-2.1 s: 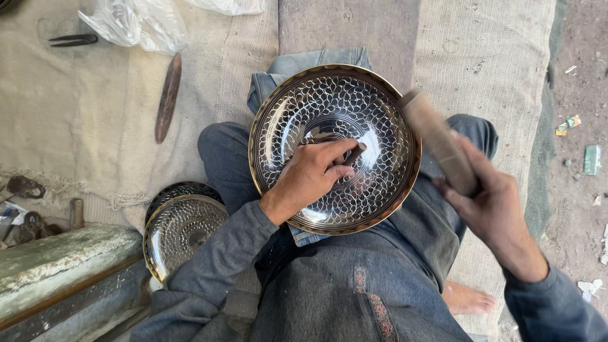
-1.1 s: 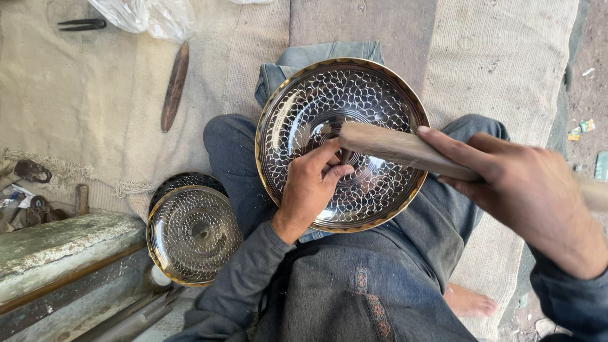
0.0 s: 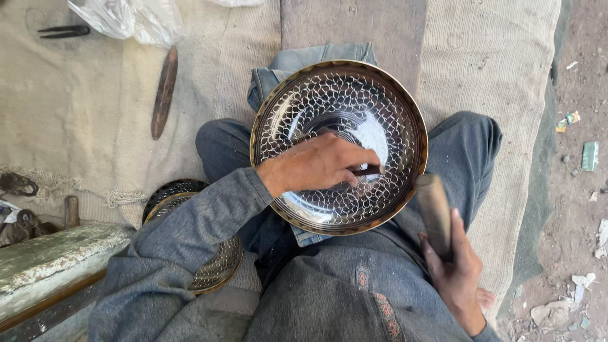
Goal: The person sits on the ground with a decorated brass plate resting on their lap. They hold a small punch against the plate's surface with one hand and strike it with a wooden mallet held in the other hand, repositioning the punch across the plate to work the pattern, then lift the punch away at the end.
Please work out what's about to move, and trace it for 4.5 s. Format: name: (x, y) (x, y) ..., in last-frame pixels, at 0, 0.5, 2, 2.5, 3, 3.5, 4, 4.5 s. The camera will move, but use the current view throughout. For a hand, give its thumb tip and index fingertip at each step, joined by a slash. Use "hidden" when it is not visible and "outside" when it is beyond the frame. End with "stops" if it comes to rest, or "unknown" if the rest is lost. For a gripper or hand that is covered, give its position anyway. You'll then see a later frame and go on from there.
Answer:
small metal punch: (368, 171) (368, 173) (350, 157) (364, 185) (361, 171) (303, 128) (329, 170) (373, 111)
wooden stick mallet: (437, 223) (464, 206) (451, 159) (416, 221) (448, 224) (429, 215) (456, 138) (470, 153)
left hand: (359, 184)/(380, 167) (360, 186)/(383, 170) (350, 171)/(356, 143) (352, 195)/(377, 178) (352, 180)/(372, 165) (310, 148)/(312, 121) (340, 184)/(336, 165) (369, 128)/(382, 97)
right hand: (427, 244)/(460, 213) (432, 222)/(459, 198) (434, 194)/(462, 132) (411, 255)/(431, 214) (420, 239)/(466, 204) (407, 239)/(442, 197) (420, 166)/(461, 124) (459, 174)/(489, 130)

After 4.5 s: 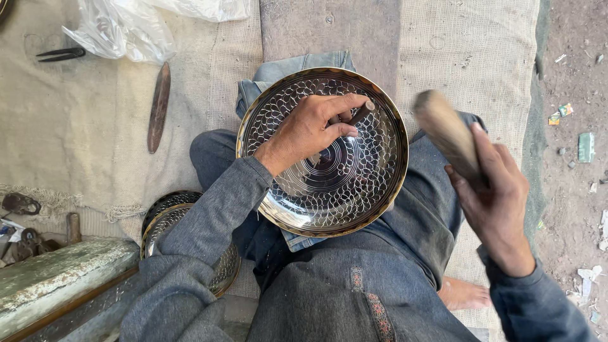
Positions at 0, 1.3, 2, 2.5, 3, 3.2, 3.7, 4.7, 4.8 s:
small metal punch: (361, 114) (329, 109) (349, 111) (377, 130) (371, 124) (373, 127) (346, 115) stops
wooden stick mallet: (458, 150) (437, 77) (449, 111) (470, 161) (458, 167) (478, 143) (454, 114) (442, 82) (452, 104)
left hand: (358, 131)/(368, 100) (341, 120)/(329, 100) (357, 129)/(353, 97) (370, 142)/(387, 122) (368, 143)/(379, 120) (368, 143)/(384, 117) (356, 130)/(350, 106) stops
right hand: (450, 172)/(474, 127) (413, 87)/(394, 44) (449, 142)/(434, 91) (448, 184)/(492, 140) (443, 193)/(475, 151) (454, 165)/(501, 123) (451, 139)/(435, 98) (429, 111)/(421, 47) (451, 134)/(424, 84)

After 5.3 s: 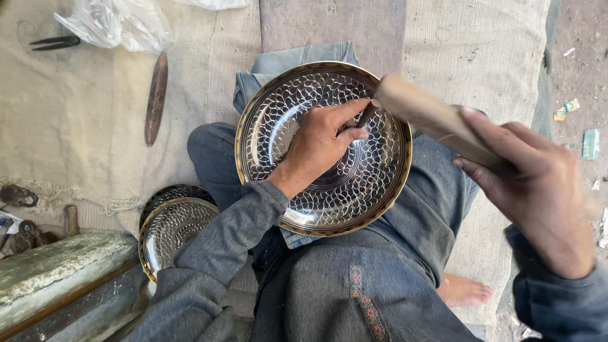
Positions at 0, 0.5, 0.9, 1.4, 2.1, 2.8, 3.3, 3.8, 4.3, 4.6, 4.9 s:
small metal punch: (367, 114) (383, 134) (382, 133) (379, 130) (344, 117) (322, 120) (300, 176) (276, 160) (299, 159) (334, 113) (341, 115)
wooden stick mallet: (465, 138) (467, 174) (456, 187) (484, 156) (451, 108) (446, 132) (443, 170) (427, 178) (416, 122) (434, 105) (448, 111)
left hand: (369, 135)/(374, 102) (374, 150)/(393, 128) (373, 149)/(393, 127) (372, 146)/(387, 124) (354, 135)/(348, 109) (338, 135)/(327, 116) (315, 183)/(301, 168) (295, 166)/(280, 154) (316, 164)/(307, 154) (345, 127)/(337, 102) (351, 128)/(342, 101)
right hand: (458, 173)/(465, 114) (443, 197)/(484, 161) (435, 203)/(473, 167) (448, 175)/(489, 139) (431, 137)/(426, 71) (424, 153)/(441, 94) (432, 193)/(512, 159) (403, 202)/(427, 168) (407, 152)/(425, 109) (425, 139)/(445, 79) (427, 126)/(420, 70)

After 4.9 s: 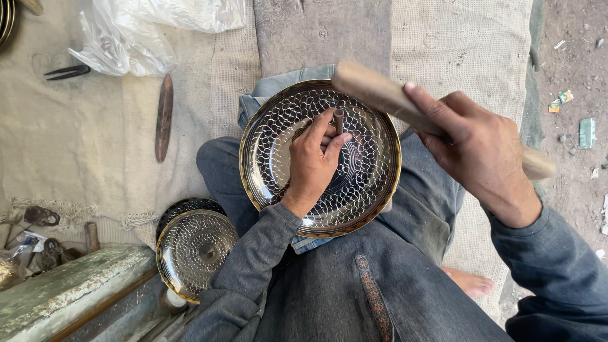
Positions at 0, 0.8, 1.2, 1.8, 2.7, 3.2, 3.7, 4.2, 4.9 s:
small metal punch: (338, 124) (363, 128) (374, 142) (372, 141) (351, 127) (333, 132) (344, 126) (357, 131) (378, 152)
wooden stick mallet: (437, 119) (441, 155) (452, 177) (436, 194) (444, 129) (445, 125) (450, 121) (459, 135) (455, 190)
left hand: (349, 135)/(339, 111) (362, 148)/(366, 115) (367, 155)/(386, 132) (365, 154)/(383, 135) (357, 143)/(356, 116) (347, 142)/(335, 127) (354, 142)/(346, 116) (361, 147)/(359, 119) (369, 164)/(390, 143)
right hand: (419, 133)/(408, 84) (437, 185)/(446, 133) (430, 197)/(472, 156) (414, 209)/(452, 172) (428, 149)/(433, 97) (405, 135)/(386, 92) (423, 140)/(417, 83) (435, 155)/(436, 102) (431, 204)/(476, 169)

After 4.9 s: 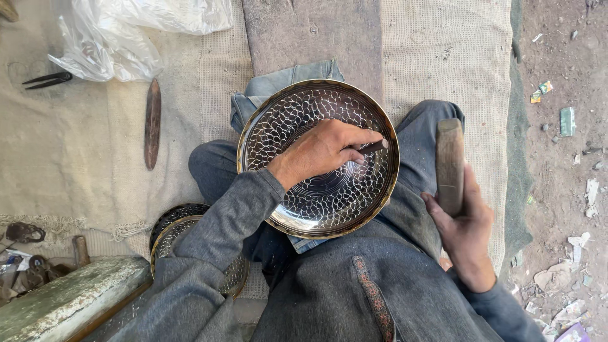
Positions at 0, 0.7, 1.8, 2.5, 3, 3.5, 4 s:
small metal punch: (373, 147) (377, 164) (343, 134) (345, 137) (353, 135) (369, 150) (282, 180)
wooden stick mallet: (450, 181) (423, 198) (445, 143) (463, 135) (458, 158) (452, 170) (423, 175)
left hand: (365, 160)/(384, 138) (368, 162)/(392, 157) (350, 149)/(345, 122) (352, 151)/(348, 125) (356, 155)/(355, 125) (363, 163)/(376, 138) (296, 181)/(277, 166)
right hand: (427, 197)/(469, 159) (413, 216)/(435, 183) (421, 158)/(406, 113) (429, 153)/(414, 103) (433, 180)/(432, 132) (429, 187)/(461, 137) (399, 191)/(418, 159)

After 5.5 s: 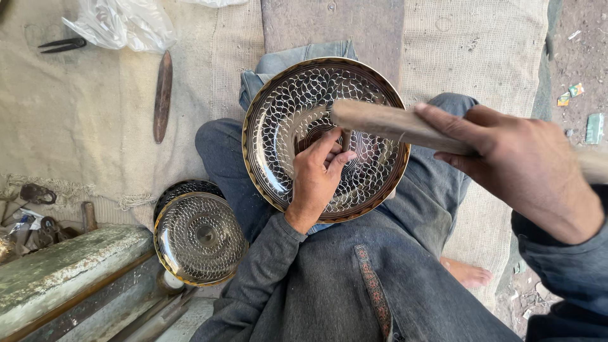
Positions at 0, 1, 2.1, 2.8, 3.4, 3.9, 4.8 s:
small metal punch: (346, 141) (374, 171) (337, 139) (328, 146) (360, 151) (370, 174) (364, 155)
wooden stick mallet: (461, 139) (429, 205) (434, 126) (458, 137) (456, 161) (426, 211) (463, 182)
left hand: (354, 153)/(348, 127) (364, 179)/(387, 164) (346, 150)/(338, 128) (343, 153)/(328, 139) (359, 165)/(366, 138) (362, 182)/(383, 168) (357, 169)/(374, 146)
right hand: (445, 168)/(429, 119) (426, 228)/(445, 188) (423, 152)/(407, 95) (435, 162)/(406, 119) (441, 189)/(461, 134) (420, 235)/(439, 200) (432, 198)/(462, 169)

